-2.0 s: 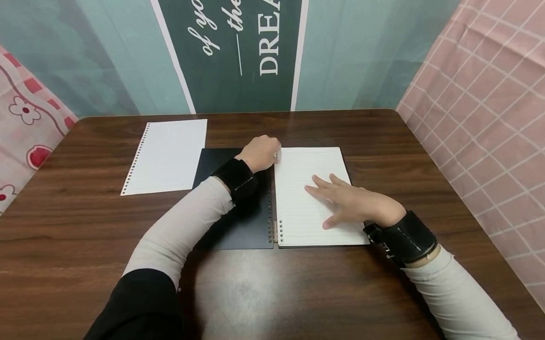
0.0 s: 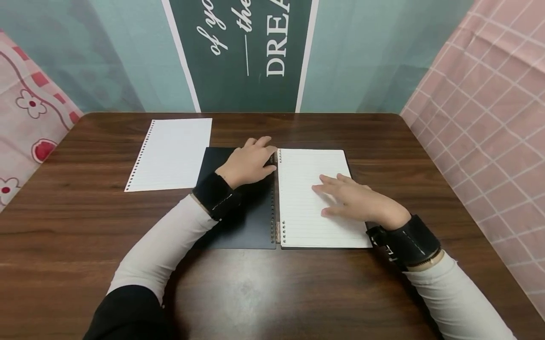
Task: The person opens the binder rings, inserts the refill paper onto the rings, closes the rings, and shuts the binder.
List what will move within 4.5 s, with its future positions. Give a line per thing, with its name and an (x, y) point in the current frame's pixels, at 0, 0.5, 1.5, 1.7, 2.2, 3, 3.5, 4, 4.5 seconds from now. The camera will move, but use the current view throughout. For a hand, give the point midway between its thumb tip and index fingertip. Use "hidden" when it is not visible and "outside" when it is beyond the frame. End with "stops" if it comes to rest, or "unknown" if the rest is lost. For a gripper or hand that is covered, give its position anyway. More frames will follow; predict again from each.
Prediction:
left hand: (281, 158) (264, 160) (220, 147) (205, 143) (177, 144) (148, 153) (151, 160) (149, 162) (144, 161)
right hand: (324, 201) (322, 196) (305, 182) (300, 180) (293, 176) (280, 175) unknown

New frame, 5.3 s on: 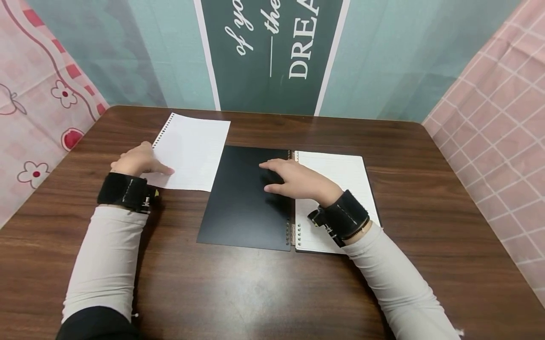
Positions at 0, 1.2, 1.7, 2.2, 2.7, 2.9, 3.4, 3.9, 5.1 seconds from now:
white hole-punched refill sheet: (189, 152) (198, 158) (195, 156) (198, 159) (201, 160) (201, 160) (200, 158) (201, 155) (199, 142)
left hand: (161, 161) (171, 162) (170, 158) (169, 159) (168, 159) (165, 159) (165, 156) (164, 151) (161, 138)

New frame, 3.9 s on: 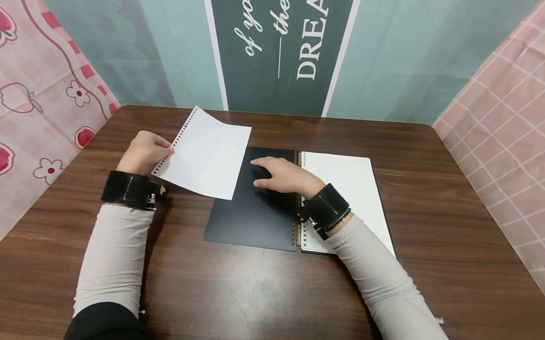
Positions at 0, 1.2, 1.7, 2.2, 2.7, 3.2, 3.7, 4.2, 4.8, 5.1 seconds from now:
white hole-punched refill sheet: (209, 155) (207, 142) (208, 138) (214, 136) (212, 134) (212, 133) (211, 130) (216, 134) (224, 136) (230, 135)
left hand: (173, 150) (170, 137) (171, 135) (176, 133) (175, 131) (175, 130) (173, 128) (180, 131) (189, 136) (194, 139)

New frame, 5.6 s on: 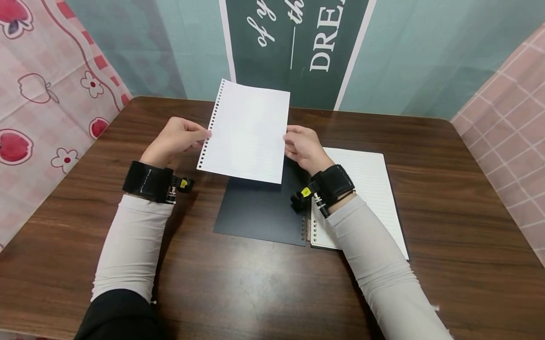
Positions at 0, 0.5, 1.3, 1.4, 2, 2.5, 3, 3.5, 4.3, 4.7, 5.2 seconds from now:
white hole-punched refill sheet: (249, 130) (253, 131) (264, 131) (266, 132) (278, 135) (287, 140) (295, 144) (305, 148) (324, 155) (336, 162) (350, 170)
left hand: (213, 134) (217, 135) (228, 139) (230, 139) (242, 145) (251, 152) (259, 161) (269, 168) (286, 178) (295, 183) (308, 193)
right hand: (288, 129) (292, 128) (305, 127) (307, 128) (320, 130) (331, 136) (341, 140) (352, 144) (374, 152) (385, 157) (401, 166)

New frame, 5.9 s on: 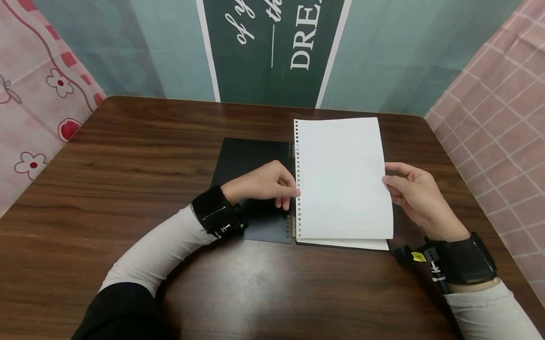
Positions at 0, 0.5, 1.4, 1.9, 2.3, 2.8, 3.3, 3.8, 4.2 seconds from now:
white hole-punched refill sheet: (341, 177) (340, 179) (340, 182) (341, 185) (340, 187) (339, 189) (339, 192) stops
left hand: (302, 200) (303, 202) (301, 202) (301, 204) (302, 204) (301, 204) (301, 203) (301, 152) (304, 149)
right hand: (389, 171) (390, 173) (388, 177) stops

